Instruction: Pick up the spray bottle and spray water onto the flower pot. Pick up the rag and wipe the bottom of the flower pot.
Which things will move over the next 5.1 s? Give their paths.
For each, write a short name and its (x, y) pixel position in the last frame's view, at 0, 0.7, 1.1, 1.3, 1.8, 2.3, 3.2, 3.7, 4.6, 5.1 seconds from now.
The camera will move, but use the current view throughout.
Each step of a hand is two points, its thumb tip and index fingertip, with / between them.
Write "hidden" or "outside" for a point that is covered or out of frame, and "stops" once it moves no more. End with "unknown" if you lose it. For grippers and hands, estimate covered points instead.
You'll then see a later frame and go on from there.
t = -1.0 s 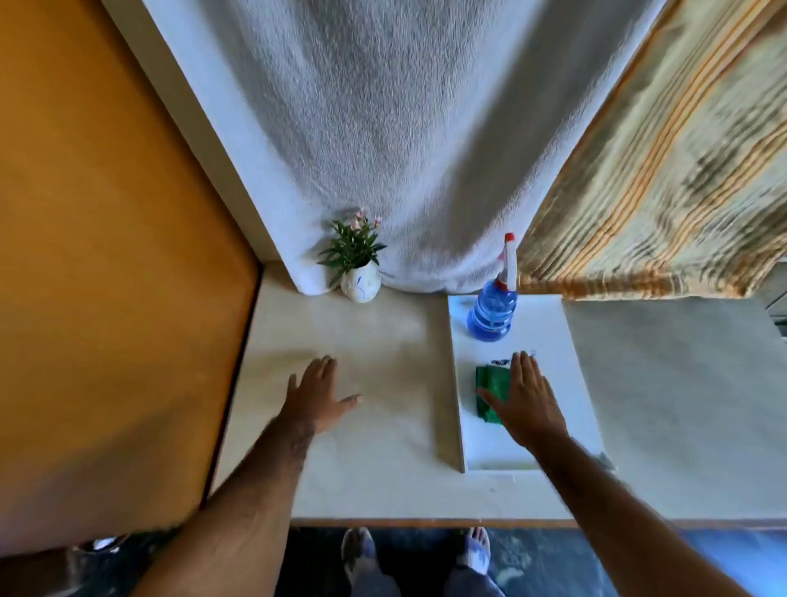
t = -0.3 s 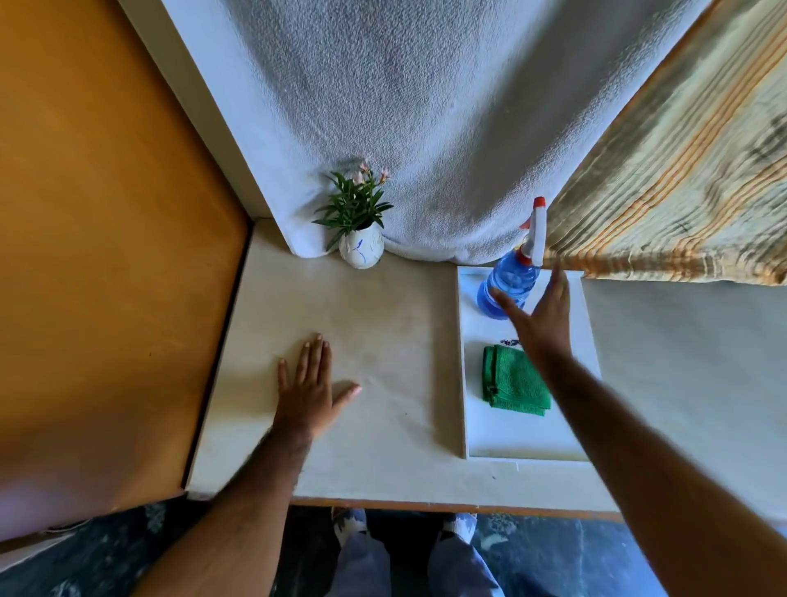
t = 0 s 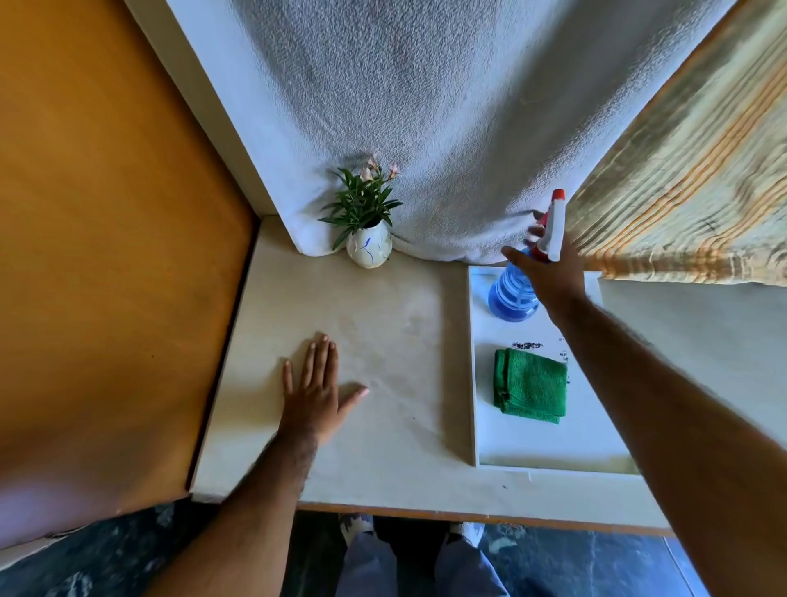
blue spray bottle: (524, 276) (437, 333) (415, 338) (411, 337) (413, 339) (484, 278) (529, 282) stops
folded green rag: (530, 384) (530, 384) (530, 384) (530, 384) (530, 384) (530, 384) (530, 384) (528, 378) (352, 264) (355, 280)
left hand: (363, 388)/(328, 342) (367, 390)/(331, 350) (365, 392)/(331, 355) (362, 390)/(329, 353) (362, 391)/(328, 355) (363, 378)/(328, 359) (365, 381)/(330, 357) (363, 380)/(330, 352) (361, 390)/(328, 347) (362, 389)/(327, 346)
right hand: (504, 252)/(526, 222) (410, 299)/(411, 284) (382, 295)/(385, 298) (378, 290)/(386, 298) (387, 293)/(390, 299) (484, 240)/(486, 222) (507, 282)/(545, 252) (529, 404)/(523, 368) (373, 276)/(352, 258) (384, 288)/(355, 274)

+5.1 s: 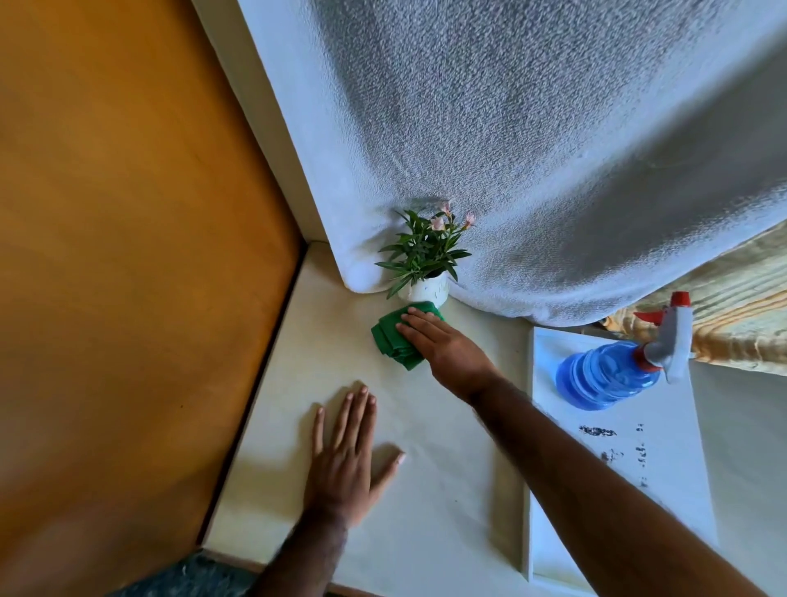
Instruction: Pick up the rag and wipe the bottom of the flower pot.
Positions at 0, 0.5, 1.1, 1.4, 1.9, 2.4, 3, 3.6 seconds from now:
folded green rag: (407, 334) (406, 323) (408, 318) (406, 339) (396, 334) (401, 325) (449, 354) (595, 490)
right hand: (437, 343)/(407, 324) (423, 328)/(403, 316) (431, 322)/(407, 314) (441, 345)/(402, 330) (433, 341)/(390, 326) (424, 329)/(397, 325) (487, 376)/(455, 335) (589, 521)/(592, 469)

